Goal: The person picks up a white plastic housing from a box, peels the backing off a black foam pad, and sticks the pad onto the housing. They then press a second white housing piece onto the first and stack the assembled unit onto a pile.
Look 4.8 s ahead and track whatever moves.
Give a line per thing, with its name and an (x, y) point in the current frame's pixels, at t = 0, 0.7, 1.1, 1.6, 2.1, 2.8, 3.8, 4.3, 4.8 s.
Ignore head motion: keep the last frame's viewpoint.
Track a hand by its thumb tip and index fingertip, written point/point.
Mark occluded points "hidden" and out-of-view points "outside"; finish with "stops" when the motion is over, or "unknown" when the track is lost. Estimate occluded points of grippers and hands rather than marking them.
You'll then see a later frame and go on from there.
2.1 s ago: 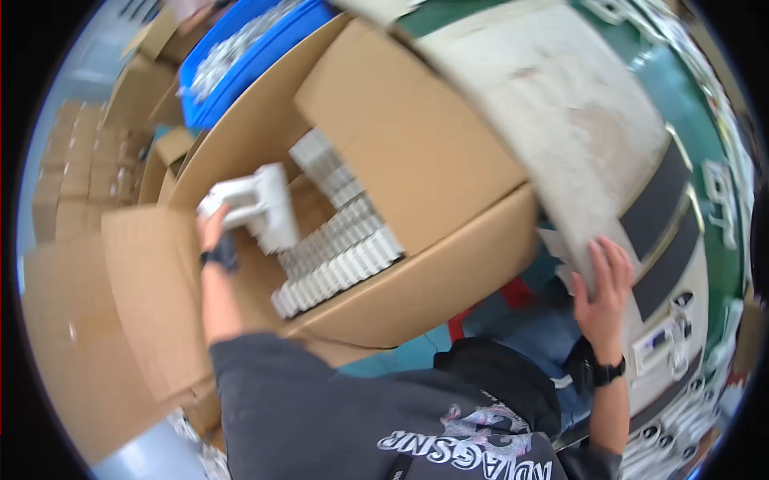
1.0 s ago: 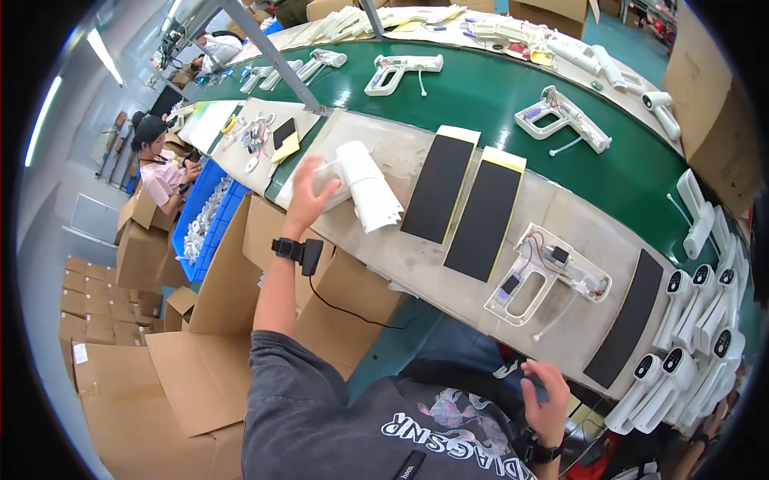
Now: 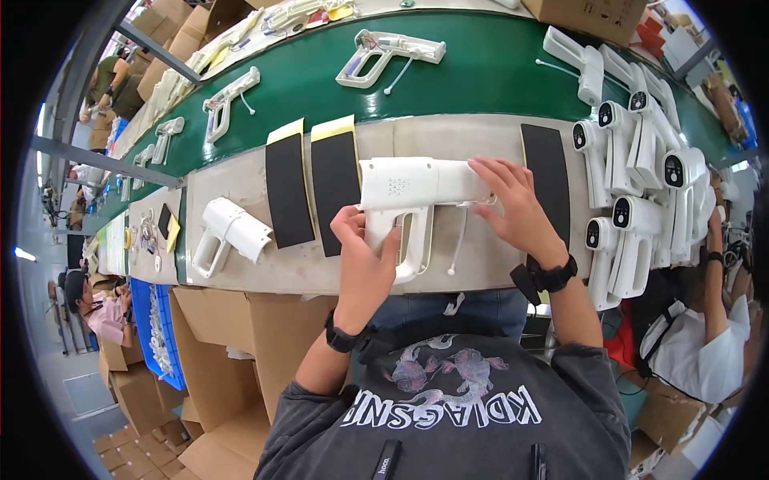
white plastic housing cover: (415, 192) (425, 191) (429, 187) (430, 184) (435, 185) (450, 199) (451, 232) (525, 28) (525, 49)
white housing half with motor and wires: (427, 214) (428, 207) (433, 209) (432, 206) (435, 207) (437, 210) (446, 243) (524, 32) (523, 53)
white housing half with motor and wires: (390, 53) (390, 53) (390, 53) (390, 53) (390, 53) (390, 53) (390, 53) (390, 53) (415, 64)
left hand: (395, 235)/(357, 209) (391, 201)/(396, 168) (395, 209)/(400, 178) (409, 213)/(407, 173) (407, 215)/(407, 180) (397, 215)/(400, 176) (404, 222)/(406, 201) (406, 82)/(365, 57) (400, 88)/(373, 68)
right hand: (480, 211)/(471, 167) (490, 208)/(486, 170) (493, 211)/(485, 174) (490, 208)/(481, 170) (488, 209)/(478, 170) (467, 196)/(469, 171) (490, 218)/(482, 205) (536, 57)/(526, 61) (517, 70)/(529, 85)

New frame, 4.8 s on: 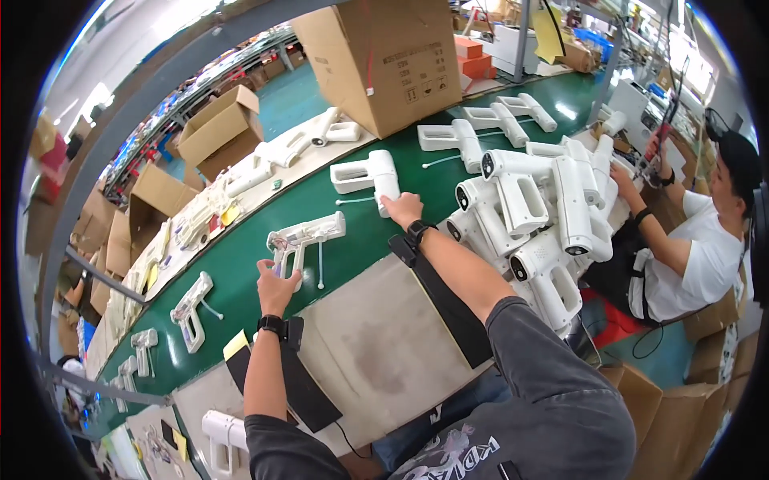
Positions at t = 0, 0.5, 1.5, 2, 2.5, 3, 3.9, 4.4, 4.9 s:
white plastic housing cover: (376, 175) (368, 204) stops
white housing half with motor and wires: (376, 180) (367, 212) stops
white housing half with motor and wires: (302, 240) (350, 333) (362, 361) stops
black foam sheet with yellow backing: (239, 364) (239, 364) (271, 413) (386, 445) (370, 434) (370, 437) (392, 461) (336, 467) (255, 398)
small black foam pad: hidden hidden hidden hidden (369, 336) (359, 350) stops
small black foam pad: hidden hidden hidden hidden hidden hidden (383, 450) (363, 402) (360, 402)
left hand: (298, 270)/(271, 261) (363, 367)/(326, 358) (288, 429)/(266, 406) (396, 458)/(387, 433) (385, 457)/(370, 428) (381, 450)/(362, 420) (400, 476)/(395, 456) outside/(304, 448) (235, 393)/(209, 379)
right hand: (381, 194)/(399, 198) (418, 276)/(416, 258) (409, 404)/(394, 398) (403, 419)/(391, 418) (373, 345)/(363, 335) (365, 369)/(351, 358) (403, 447)/(385, 443) (386, 384)/(361, 396) (404, 369)/(372, 380)

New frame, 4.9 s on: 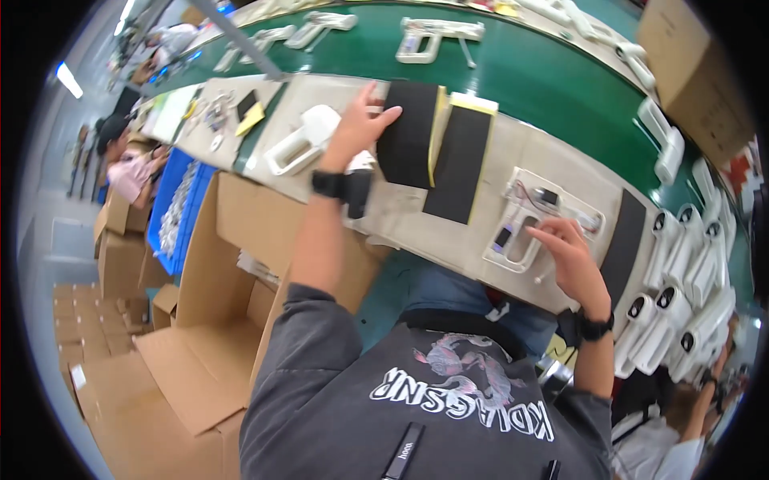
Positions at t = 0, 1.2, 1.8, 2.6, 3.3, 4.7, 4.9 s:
white plastic housing cover: hidden (568, 200) (570, 208) (564, 197) (624, 114) (647, 128) (647, 128)
white housing half with motor and wires: (543, 211) (543, 211) (547, 216) (548, 203) (621, 118) (645, 131) (645, 131)
white housing half with motor and wires: (439, 36) (439, 36) (439, 36) (439, 36) (439, 36) (526, 145) (541, 206)
black foam sheet with yellow backing: (410, 134) (426, 116) stops
left hand: (396, 112)/(377, 81) (493, 233)/(474, 185) (514, 198)/(526, 169) (514, 181)/(525, 140) (449, 125)/(427, 95) (472, 165)/(454, 123) (498, 236)/(479, 194)
right hand: (557, 255)/(534, 233) (578, 243)/(596, 198) (581, 241)/(590, 201) (580, 218)/(579, 194) (626, 128)/(624, 134) (534, 277)/(528, 267) (531, 306)/(526, 299)

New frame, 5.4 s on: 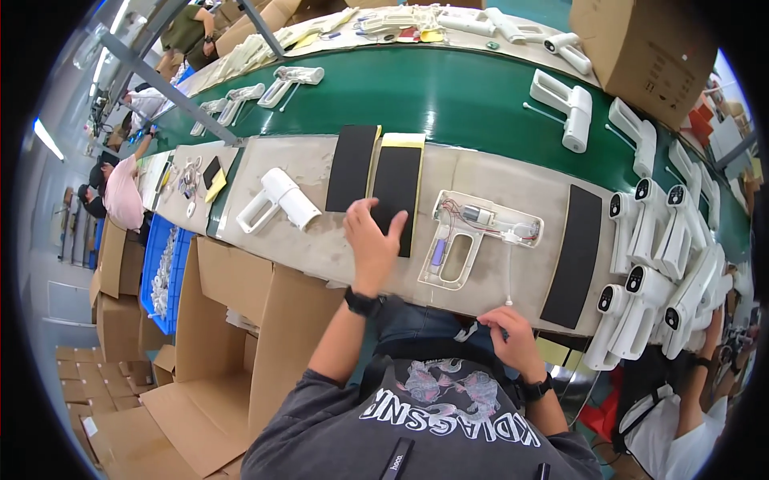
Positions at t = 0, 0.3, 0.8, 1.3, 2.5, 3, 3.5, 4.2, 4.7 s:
black foam sheet with yellow backing: (396, 192) (396, 192) (402, 202) (407, 292) (412, 301) (431, 299) (434, 332) (416, 325) (377, 312)
small black foam pad: hidden hidden hidden (430, 275) (479, 211) stops
small black foam pad: hidden hidden hidden hidden hidden hidden (446, 320) (444, 255) (437, 254)
left hand: (408, 219)/(377, 203) (390, 207)/(361, 188) (408, 187)/(389, 179) (405, 324)/(410, 286) (414, 324)/(426, 299) (419, 322)/(429, 295) (420, 350)/(438, 330) (403, 354)/(425, 326) (367, 336)/(384, 305)
right hand: (493, 324)/(483, 319) (482, 318)/(469, 312) (457, 317)/(444, 312) (445, 284)/(440, 268) (479, 218)/(481, 204) (449, 298)/(445, 279) (447, 324)/(442, 312) (458, 266)/(444, 247) (458, 260)/(432, 249)

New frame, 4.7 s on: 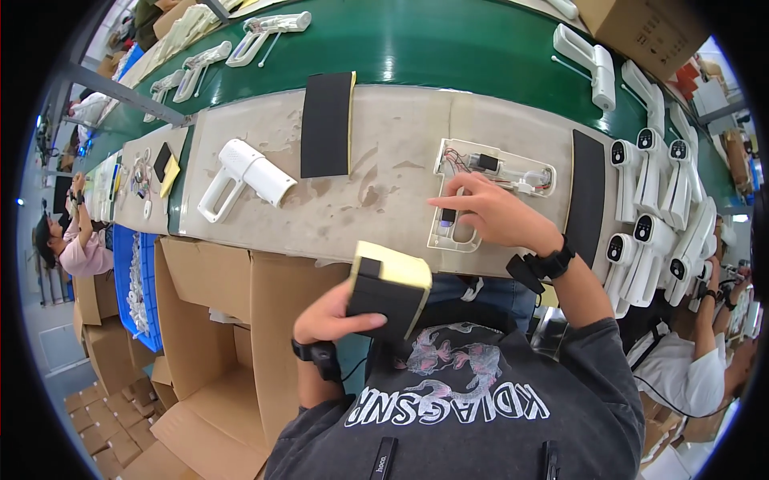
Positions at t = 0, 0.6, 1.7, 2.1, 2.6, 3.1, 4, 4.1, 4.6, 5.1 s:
stack of white plastic housing covers: (250, 175) (250, 175) (250, 175) (250, 175) (249, 168) (439, 167) (501, 171) stops
black foam sheet with yellow backing: (327, 125) (333, 122) (482, 265) (364, 122) stops
black foam sheet with yellow backing: (388, 292) (383, 182) stops
left hand: (380, 321)/(392, 281) (347, 119)/(294, 97) (467, 274)/(463, 239) (298, 125)/(254, 120) (235, 200)/(205, 175) (410, 214)/(351, 173) (462, 172)/(466, 132) (462, 173)/(466, 134) (463, 182)/(466, 143) (464, 181)/(469, 127)
right hand: (467, 217)/(438, 209) (512, 248)/(503, 238) (496, 268)/(493, 226) (506, 263)/(500, 245) (507, 259)/(502, 241) (500, 216)/(518, 164) (541, 198)/(543, 154) (539, 198)/(541, 156) (534, 189)/(536, 154) (535, 185)/(530, 157)

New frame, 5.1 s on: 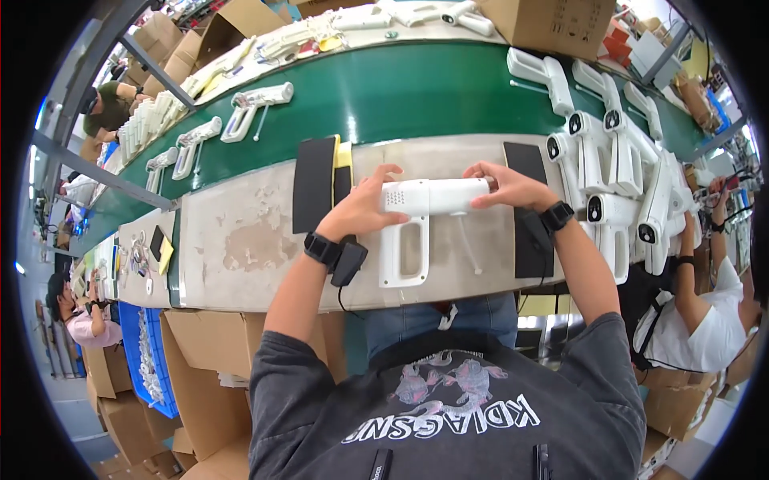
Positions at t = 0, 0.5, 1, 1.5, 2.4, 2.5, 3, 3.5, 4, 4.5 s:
stack of white plastic housing covers: (424, 205) (440, 83) (458, 81) stops
white housing half with motor and wires: (427, 215) (440, 89) (461, 84) stops
stack of white plastic housing covers: hidden hidden (218, 403) (218, 403) (228, 383) (229, 383) (246, 390) (183, 414) (186, 231) (193, 228)
left hand: (405, 219)/(400, 170) (325, 169)/(306, 143) (227, 413)/(227, 412) (243, 376)/(224, 380) (243, 370)/(224, 373) (240, 369)/(223, 373) (243, 402)/(245, 416) (180, 445)/(178, 437) (187, 267)/(178, 267) (203, 261)/(163, 246)
right hand: (472, 204)/(465, 179) (478, 91)/(473, 100) (487, 60)/(484, 62) (523, 76)/(515, 68) (468, 220)/(464, 200) (467, 220)/(464, 200) (465, 222)/(462, 202) (457, 236)/(453, 218) (448, 250)/(441, 232) (445, 252)/(440, 237)

